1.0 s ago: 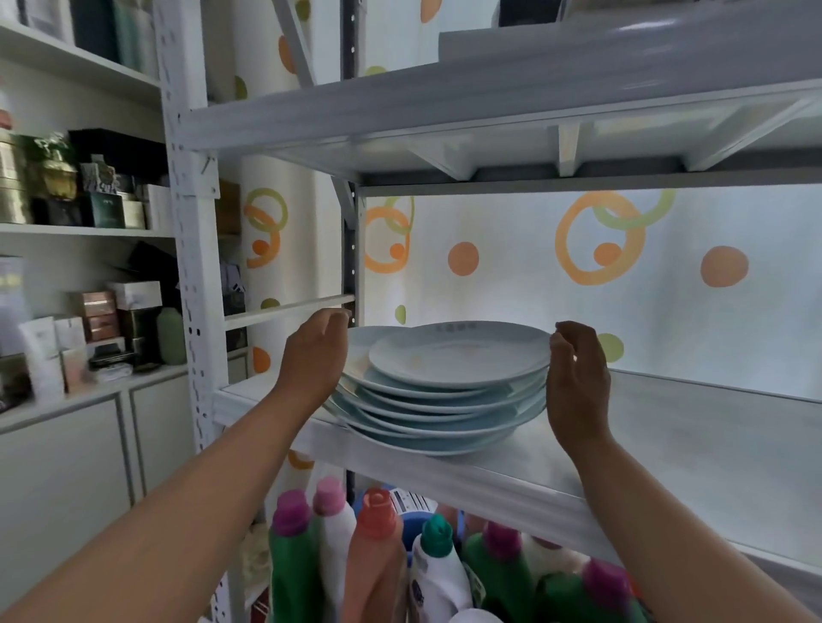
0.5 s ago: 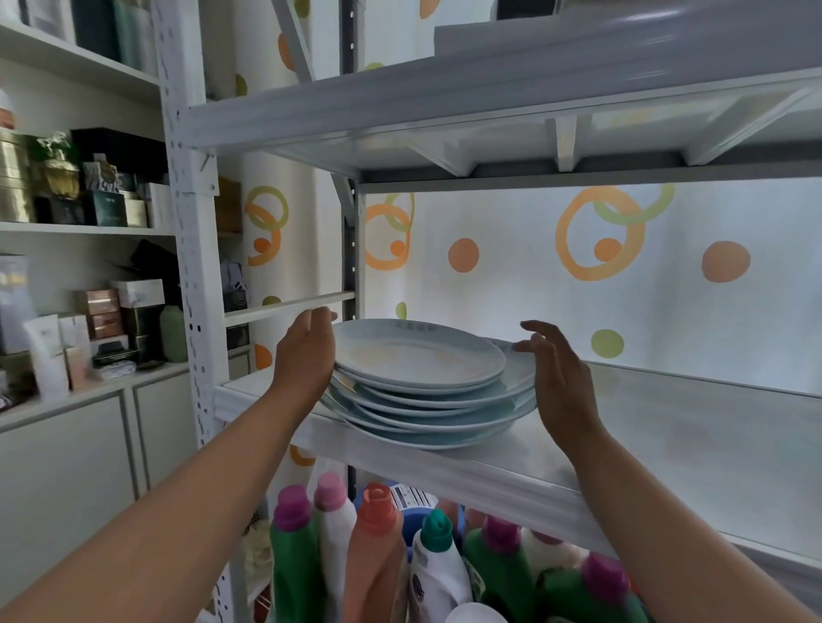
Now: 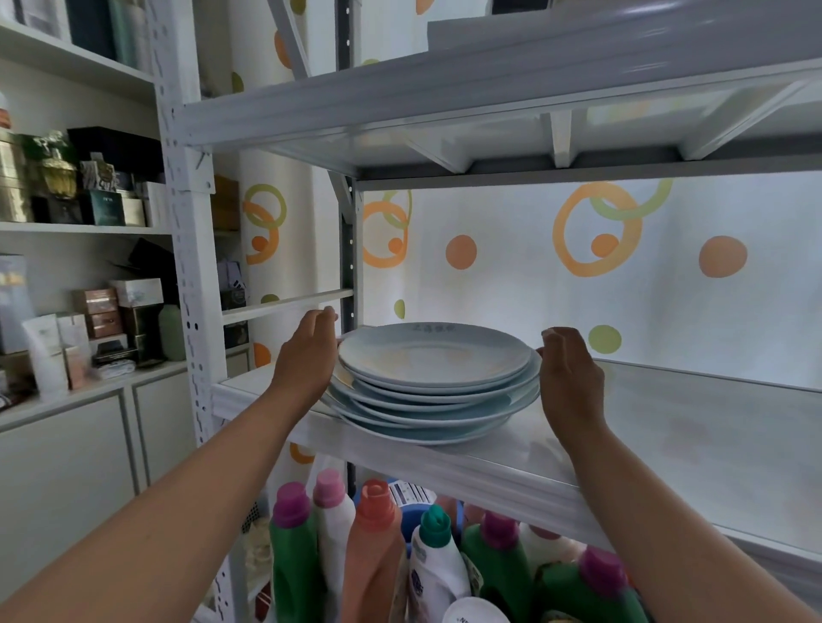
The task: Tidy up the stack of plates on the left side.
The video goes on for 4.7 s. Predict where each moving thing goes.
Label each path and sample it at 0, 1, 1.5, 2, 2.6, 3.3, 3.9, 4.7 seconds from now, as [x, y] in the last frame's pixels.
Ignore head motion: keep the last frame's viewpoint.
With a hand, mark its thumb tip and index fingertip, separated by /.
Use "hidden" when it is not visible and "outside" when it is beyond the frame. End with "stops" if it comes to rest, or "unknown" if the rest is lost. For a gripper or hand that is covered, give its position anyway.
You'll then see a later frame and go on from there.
stack of white plates with rim lettering: [433, 380] [424, 382] [430, 383] [432, 384] [423, 385] [428, 390] [429, 389] [528, 375]
left hand: [321, 318]/[327, 313] [310, 315]/[316, 321] [323, 320]/[327, 325] [328, 329]/[339, 332] [315, 329]/[315, 336] [346, 373]/[366, 362] [345, 370]/[353, 374] [450, 361]/[451, 350]
right hand: [552, 332]/[540, 332] [536, 334]/[511, 339] [547, 337]/[533, 332] [517, 337]/[512, 322] [521, 342]/[508, 346] [514, 368]/[506, 383] [508, 376]/[497, 397] [611, 376]/[621, 384]

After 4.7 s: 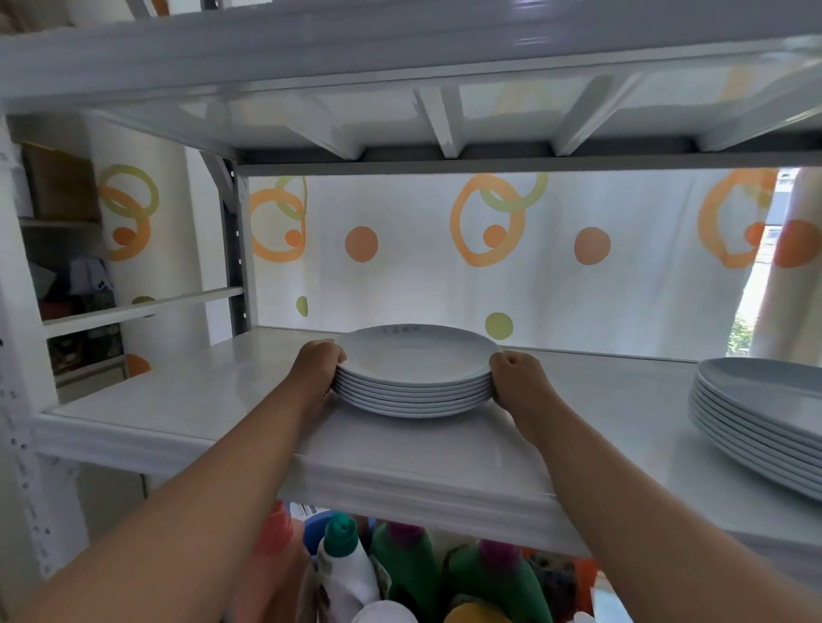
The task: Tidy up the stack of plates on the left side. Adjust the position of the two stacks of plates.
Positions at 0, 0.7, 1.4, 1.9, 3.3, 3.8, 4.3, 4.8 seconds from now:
stack of plain white plates: [768, 421] [768, 421] [768, 421] [768, 421] [605, 379] [590, 373] [583, 371] [569, 367]
left hand: [339, 361]/[341, 348] [345, 357]/[347, 350] [378, 316]/[376, 298] [635, 350]/[635, 376] [540, 346]/[550, 377] [535, 353]/[536, 368] [531, 357]/[529, 372] [510, 351]/[536, 367]
right hand: [496, 363]/[503, 370] [491, 347]/[487, 366] [520, 353]/[506, 368] [744, 338]/[708, 337] [699, 379]/[699, 389] [676, 370]/[676, 392] [667, 372]/[666, 384] [594, 358]/[583, 356]

